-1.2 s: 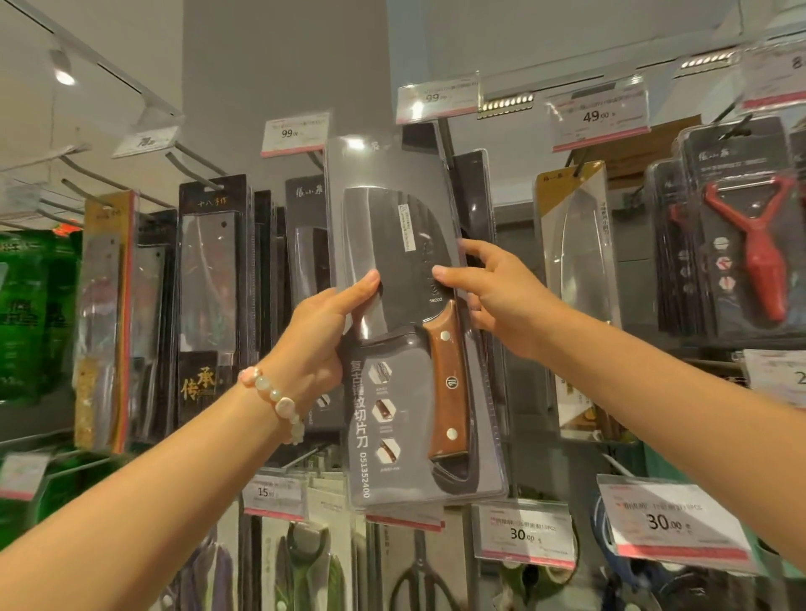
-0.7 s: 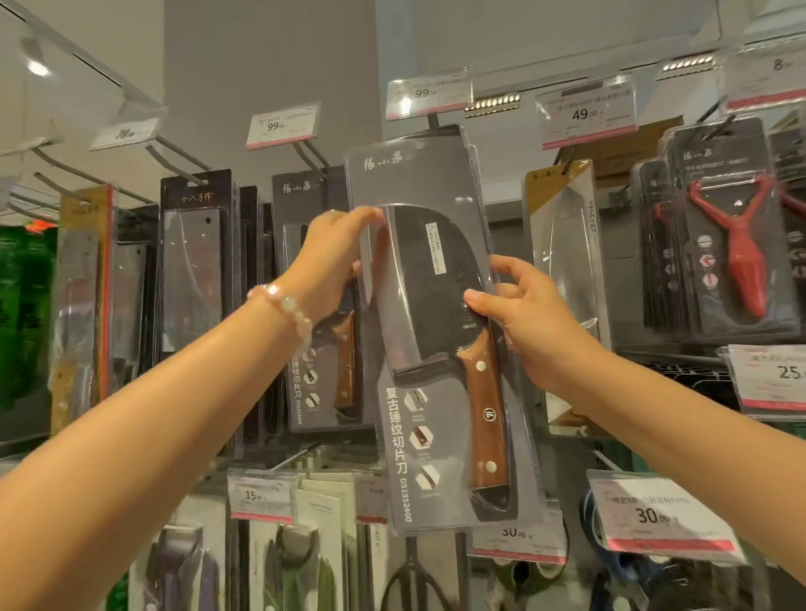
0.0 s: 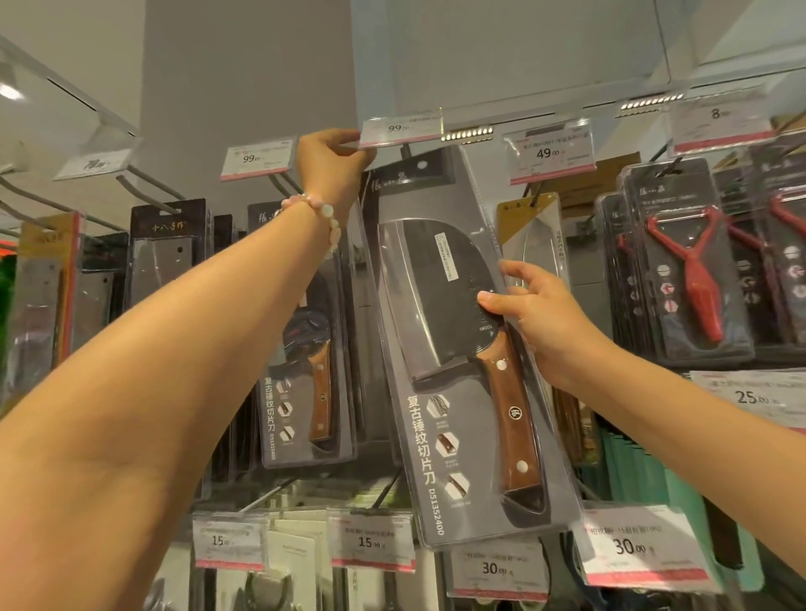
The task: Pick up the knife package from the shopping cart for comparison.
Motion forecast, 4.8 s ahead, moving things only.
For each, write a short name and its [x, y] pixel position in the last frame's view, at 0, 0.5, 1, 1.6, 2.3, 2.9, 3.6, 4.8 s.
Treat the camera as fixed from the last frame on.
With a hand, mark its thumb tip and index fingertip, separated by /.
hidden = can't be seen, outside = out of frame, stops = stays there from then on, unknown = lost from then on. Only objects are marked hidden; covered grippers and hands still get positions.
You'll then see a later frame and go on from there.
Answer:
gray packaged cleaver with wooden handle: [463, 340] [446, 322] [436, 322] [433, 333] [415, 323] [424, 318] stops
left hand: [375, 147]/[361, 132] [370, 133]/[364, 125] [370, 132]/[365, 124] [372, 141]/[367, 130] [409, 317]/[357, 288] [418, 320]/[371, 311] [405, 313]/[369, 306] [414, 320]/[368, 294]
right hand: [476, 291]/[483, 260] [461, 277]/[466, 248] [454, 277]/[456, 251] [448, 299]/[458, 276] [430, 316]/[448, 286] [450, 320]/[484, 318] [441, 318]/[467, 323] [442, 314]/[473, 313]

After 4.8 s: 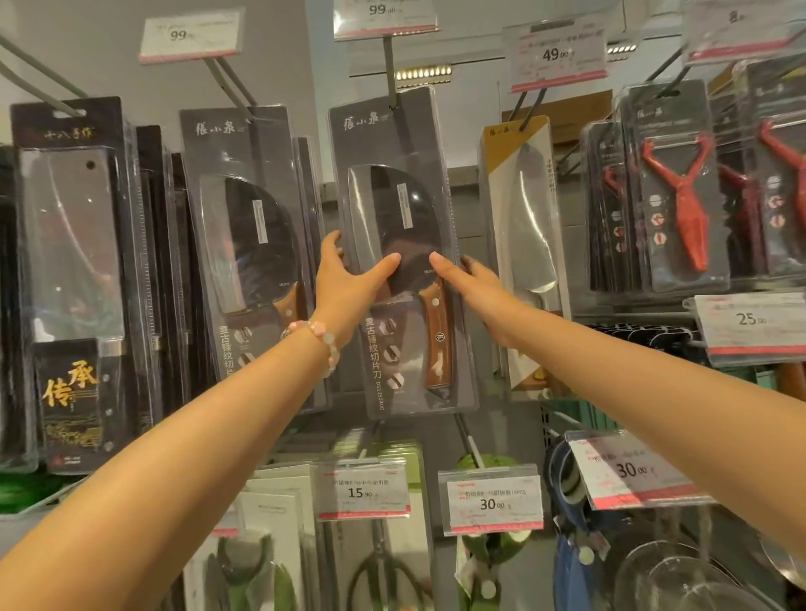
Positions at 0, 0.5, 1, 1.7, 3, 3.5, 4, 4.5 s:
left hand: [397, 256]/[340, 228] [472, 228]/[466, 205] [545, 236]/[475, 246] [537, 237]/[516, 254] [519, 207]/[519, 236] [522, 251]/[481, 246] [534, 261]/[496, 248] [534, 268]/[485, 253]
right hand: [429, 247]/[456, 250] [541, 214]/[552, 183] [546, 225]/[550, 240] [544, 234]/[526, 258] [560, 208]/[529, 251] [550, 240]/[532, 264] [559, 251]/[556, 257] [558, 253]/[558, 260]

